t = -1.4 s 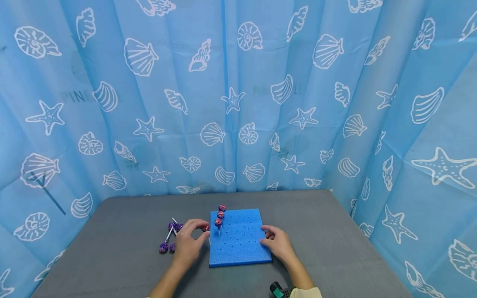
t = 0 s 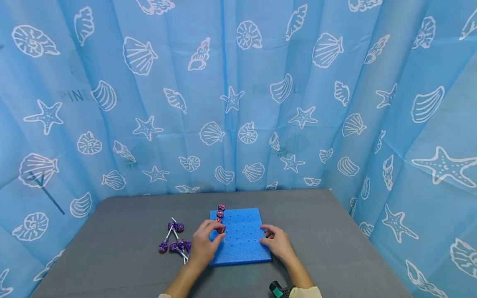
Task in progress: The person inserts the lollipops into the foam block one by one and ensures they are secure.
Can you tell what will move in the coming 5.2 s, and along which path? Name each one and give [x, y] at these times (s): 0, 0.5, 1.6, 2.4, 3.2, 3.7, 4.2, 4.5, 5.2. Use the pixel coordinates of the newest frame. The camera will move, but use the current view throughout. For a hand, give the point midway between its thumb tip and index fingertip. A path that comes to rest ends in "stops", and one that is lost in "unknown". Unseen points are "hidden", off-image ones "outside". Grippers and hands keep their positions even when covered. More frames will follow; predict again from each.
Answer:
purple-wrapped lollipop: [180, 227] [180, 227] [180, 227] hidden [180, 228] [180, 226] [181, 224] [185, 218] [197, 201]
left hand: [229, 231] [231, 234] [226, 232] [203, 227] [186, 227] [186, 227] [189, 226] [192, 220] [205, 201]

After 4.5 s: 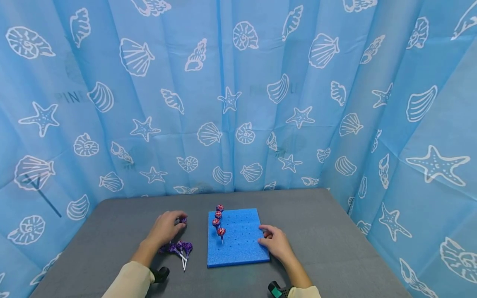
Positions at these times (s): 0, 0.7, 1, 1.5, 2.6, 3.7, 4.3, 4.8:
purple-wrapped lollipop: [183, 219] [195, 202] [202, 197] [216, 192] [239, 200] [247, 204] [246, 207] [244, 208]
left hand: [190, 221] [203, 202] [210, 198] [224, 193] [246, 200] [253, 205] stops

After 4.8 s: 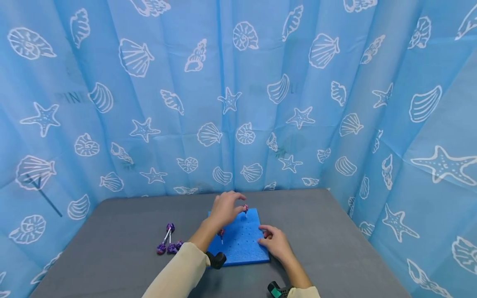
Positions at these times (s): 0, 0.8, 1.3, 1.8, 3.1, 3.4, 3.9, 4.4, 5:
purple-wrapped lollipop: hidden hidden hidden hidden [189, 244] [189, 243] [189, 235] [189, 223] [197, 208]
left hand: [250, 204] [227, 215] [213, 227] [201, 238] [197, 244] [196, 245] [196, 235] [197, 222] [204, 207]

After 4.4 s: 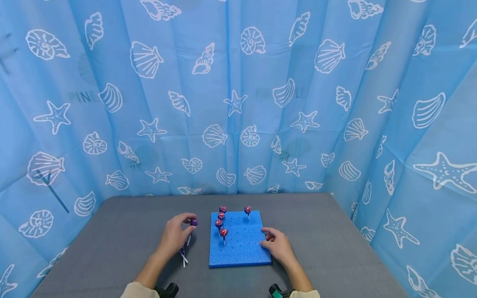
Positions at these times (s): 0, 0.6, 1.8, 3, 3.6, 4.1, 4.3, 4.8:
purple-wrapped lollipop: [193, 223] [201, 208] [241, 214] [255, 229] stops
left hand: [200, 222] [208, 207] [249, 215] [264, 232] [264, 234] [264, 233] [263, 232] [250, 229]

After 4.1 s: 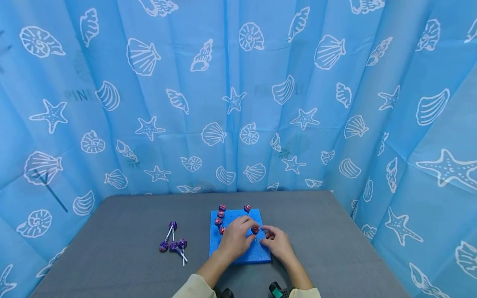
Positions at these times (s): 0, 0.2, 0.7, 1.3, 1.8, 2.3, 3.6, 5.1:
purple-wrapped lollipop: [183, 243] [183, 243] [183, 243] [183, 243] hidden hidden [183, 242] [203, 201]
left hand: [263, 231] [262, 231] [250, 228] [232, 227] [218, 229] [205, 235] [191, 240] [210, 201]

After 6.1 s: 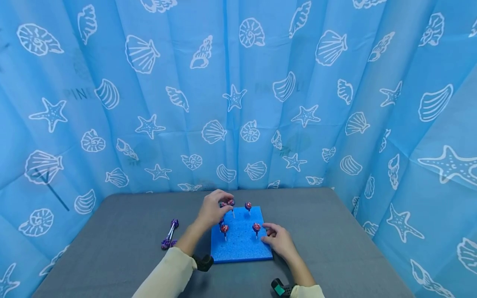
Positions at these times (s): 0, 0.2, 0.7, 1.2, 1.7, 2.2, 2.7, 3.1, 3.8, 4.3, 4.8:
purple-wrapped lollipop: [231, 203] [238, 206] [247, 213] [251, 216] stops
left hand: [238, 202] [245, 206] [256, 214] [259, 218] [260, 220] [258, 219] [251, 216] [239, 216] [211, 231] [193, 240] [185, 246]

